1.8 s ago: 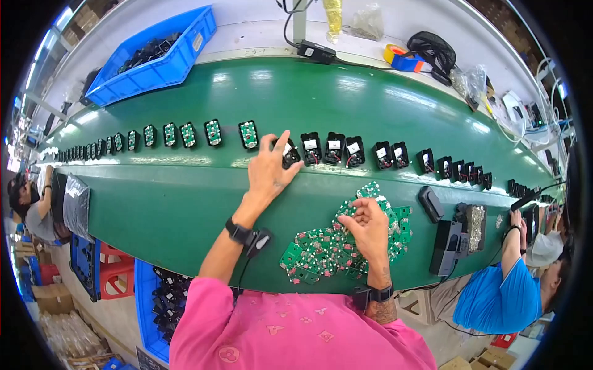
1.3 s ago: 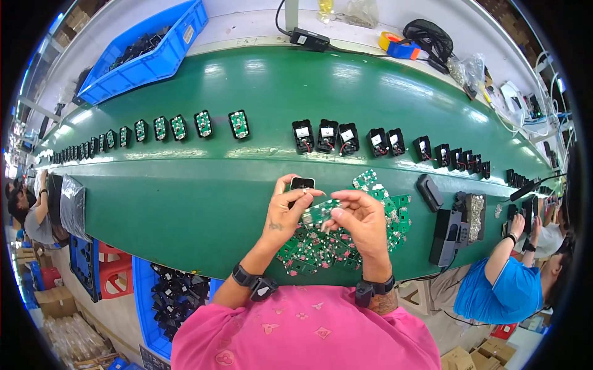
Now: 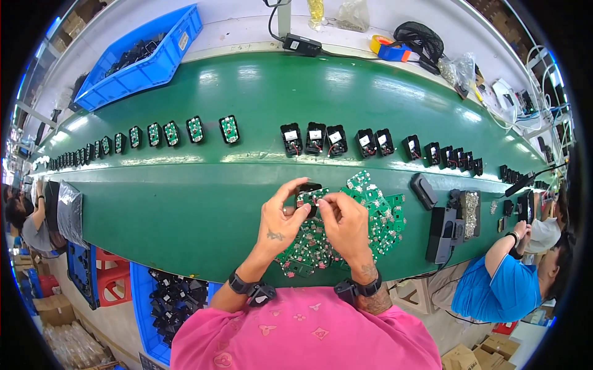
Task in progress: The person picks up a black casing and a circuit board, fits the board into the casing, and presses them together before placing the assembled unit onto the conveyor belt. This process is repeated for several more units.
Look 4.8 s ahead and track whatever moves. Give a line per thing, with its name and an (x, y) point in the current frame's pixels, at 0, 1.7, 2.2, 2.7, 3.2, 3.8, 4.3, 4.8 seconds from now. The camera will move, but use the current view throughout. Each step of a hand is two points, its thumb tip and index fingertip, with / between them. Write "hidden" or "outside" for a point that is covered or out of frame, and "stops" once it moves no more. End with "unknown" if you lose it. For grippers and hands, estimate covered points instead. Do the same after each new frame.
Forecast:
black plastic casing: (309, 196) (325, 199) (330, 199) (341, 204) (342, 196) (341, 196) (347, 192) (347, 189)
green circuit board: (312, 198) (324, 206) (331, 208) (336, 215) (340, 211) (347, 204) (351, 204) (351, 193)
left hand: (307, 207)/(305, 180) (322, 212)/(321, 183) (317, 210)/(317, 177) (317, 220)/(329, 186) (321, 219)/(337, 188) (330, 215)/(334, 180) (326, 208)/(335, 179) (326, 201)/(328, 171)
right hand: (322, 202)/(326, 202) (327, 210)/(328, 209) (333, 216)/(336, 215) (336, 224)/(340, 224) (335, 218)/(340, 219) (347, 202)/(346, 205) (347, 208)/(351, 218) (342, 194)/(345, 204)

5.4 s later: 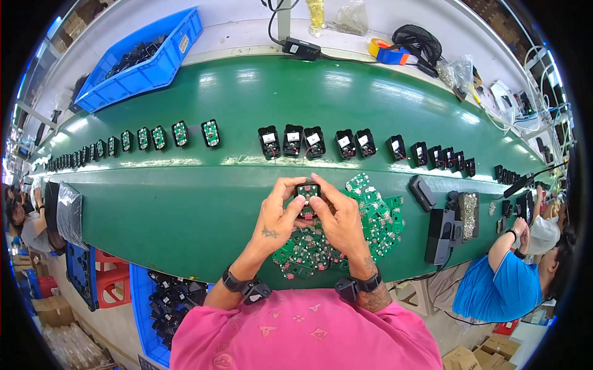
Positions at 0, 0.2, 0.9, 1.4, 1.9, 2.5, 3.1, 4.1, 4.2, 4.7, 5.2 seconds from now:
black plastic casing: (308, 200) (310, 200) (258, 166) (245, 131) stops
green circuit board: (308, 200) (310, 200) (258, 165) (245, 130) stops
black plastic casing: (269, 142) (269, 142) (269, 142) (269, 142) (282, 156) (286, 211) (307, 216) (324, 205) (327, 205) (324, 196) (332, 201)
green circuit board: hidden hidden hidden hidden hidden (318, 200) (315, 209) (328, 210) (329, 210) (329, 203) (328, 214)
left hand: (302, 197)/(301, 181) (303, 195)/(304, 182) (250, 160)/(251, 151) (253, 139)/(245, 113) (290, 167)/(287, 142) (279, 203)/(297, 201) (311, 218)/(315, 211) (324, 218)/(321, 185) (327, 219)/(326, 186) (321, 212)/(321, 179) (323, 222)/(336, 186)
right hand: (315, 199)/(315, 176) (315, 200)/(315, 176) (329, 192)/(331, 180) (306, 233)/(306, 224) (330, 201)/(331, 198) (331, 208)/(332, 190) (329, 221)/(331, 199) (334, 214)/(332, 202) (331, 214)/(329, 205) (340, 210)/(341, 210) (338, 220)/(341, 222)

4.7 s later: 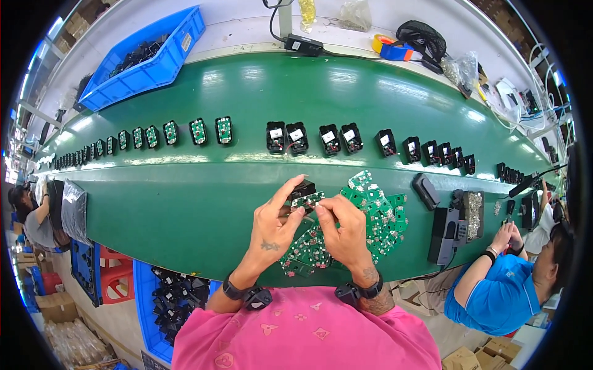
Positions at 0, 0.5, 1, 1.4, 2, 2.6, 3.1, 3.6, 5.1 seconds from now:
black plastic casing: (302, 194) (308, 199) (311, 196) (318, 202) (325, 205) (326, 193) (324, 197) (322, 199) (249, 127)
green circuit board: (308, 201) (306, 213) (314, 202) (319, 211) (337, 217) (328, 209) (324, 198) (322, 200) (249, 126)
black plastic casing: (275, 137) (275, 137) (275, 137) (275, 137) (275, 137) (275, 137) (275, 137) (275, 137) (293, 179)
left hand: (300, 210)/(300, 177) (300, 220)/(312, 184) (309, 215)/(310, 181) (319, 223)/(321, 186) (328, 232)/(330, 193) (311, 207)/(322, 176) (317, 199)/(319, 180) (315, 198)/(317, 182) (294, 197)/(300, 169)
right hand: (319, 209)/(320, 208) (316, 219)/(321, 221) (324, 209)/(329, 207) (329, 211)/(329, 206) (342, 204)/(343, 216) (330, 214)/(335, 221) (330, 207)/(337, 213) (322, 199)/(324, 173) (333, 207)/(327, 196)

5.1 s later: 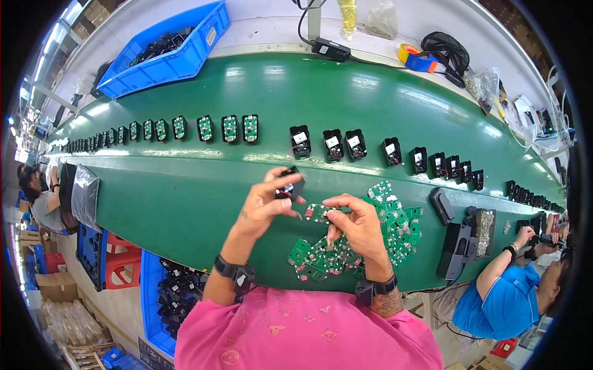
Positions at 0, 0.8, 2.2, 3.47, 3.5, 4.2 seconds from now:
black plastic casing: (289, 184) (322, 206) (348, 217) (354, 207) (353, 208) (364, 210)
green circuit board: (321, 214) (329, 223) (337, 219) (344, 222) stops
left hand: (289, 203)/(298, 175) (316, 222)/(329, 210) (340, 225)/(342, 197) (336, 228)/(352, 199) (335, 227)/(352, 199) (341, 229)/(355, 197)
right hand: (329, 215)/(324, 205) (339, 218)/(339, 211) (340, 218)/(340, 210) (350, 228)/(352, 228) (350, 228)/(352, 228) (355, 231)/(358, 231)

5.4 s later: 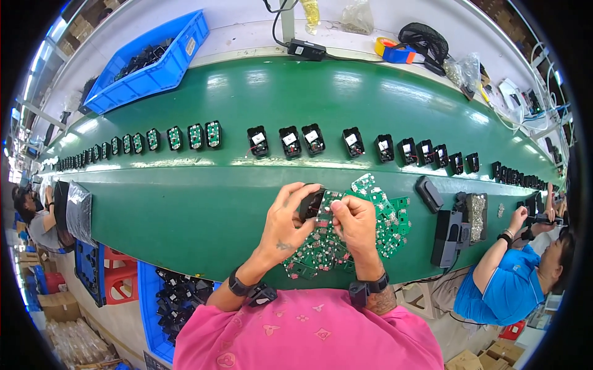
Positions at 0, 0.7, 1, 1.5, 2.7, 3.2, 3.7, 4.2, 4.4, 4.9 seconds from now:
black plastic casing: (310, 203) (318, 197) (321, 198) (319, 200) (323, 201) (310, 197) (308, 197) (238, 133) stops
green circuit board: (327, 207) (322, 203) (321, 200) (319, 201) (323, 202) (310, 203) (308, 198) (238, 132) stops
black plastic casing: (258, 142) (258, 142) (258, 142) (258, 142) (258, 142) (258, 142) (258, 142) (258, 142) (258, 142) (270, 152)
left hand: (310, 219)/(315, 186) (306, 206)/(314, 179) (311, 205)/(314, 180) (309, 198)/(310, 186) (316, 201)/(315, 186) (301, 201)/(300, 186) (295, 186)/(298, 178) (232, 124)/(232, 117) (233, 137)/(236, 113) (275, 169)/(274, 144)
right hand: (330, 202)/(330, 215) (326, 203)/(329, 215) (324, 202)/(332, 215) (324, 202)/(325, 179) (326, 202)/(322, 183) (314, 202)/(311, 181) (312, 200)/(312, 178) (313, 246)/(317, 232) (313, 246)/(316, 236) (317, 229)/(315, 224)

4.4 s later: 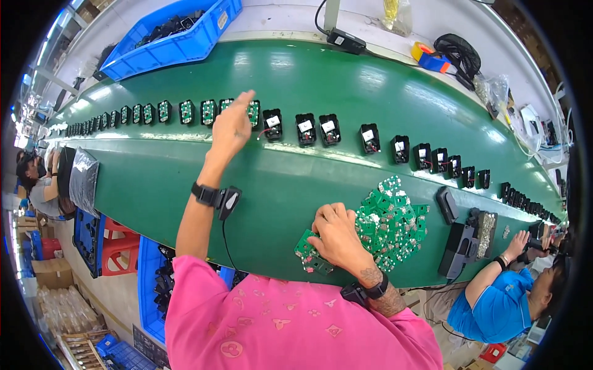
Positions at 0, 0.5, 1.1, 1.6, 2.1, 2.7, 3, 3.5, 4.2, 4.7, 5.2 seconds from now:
black plastic casing: (272, 124) (281, 138) (319, 190) (335, 193) (340, 191) (348, 196) (354, 198) (352, 205) (360, 237) hidden hidden
green circuit board: hidden hidden (333, 215) (333, 204) (342, 215) (342, 214) (348, 208) (357, 204) (346, 258) (339, 213) (340, 217)
left hand: (246, 119)/(252, 94) (285, 156)/(287, 131) (316, 201)/(322, 185) (337, 221)/(338, 189) (342, 219)/(344, 195) (343, 216)/(356, 203) (348, 218)/(357, 190) (351, 220)/(349, 181) (350, 237)/(356, 209) (339, 221)/(340, 202) (340, 219)/(348, 203)
right hand: (313, 240)/(318, 231) (319, 224)/(319, 218) (346, 206)/(349, 211) (348, 200)/(350, 203) (356, 208)/(359, 213) (357, 207)/(359, 211) (362, 199)/(363, 204) (372, 197)/(371, 203) (359, 240)/(357, 241) (356, 202)/(352, 206) (351, 202)/(349, 206)

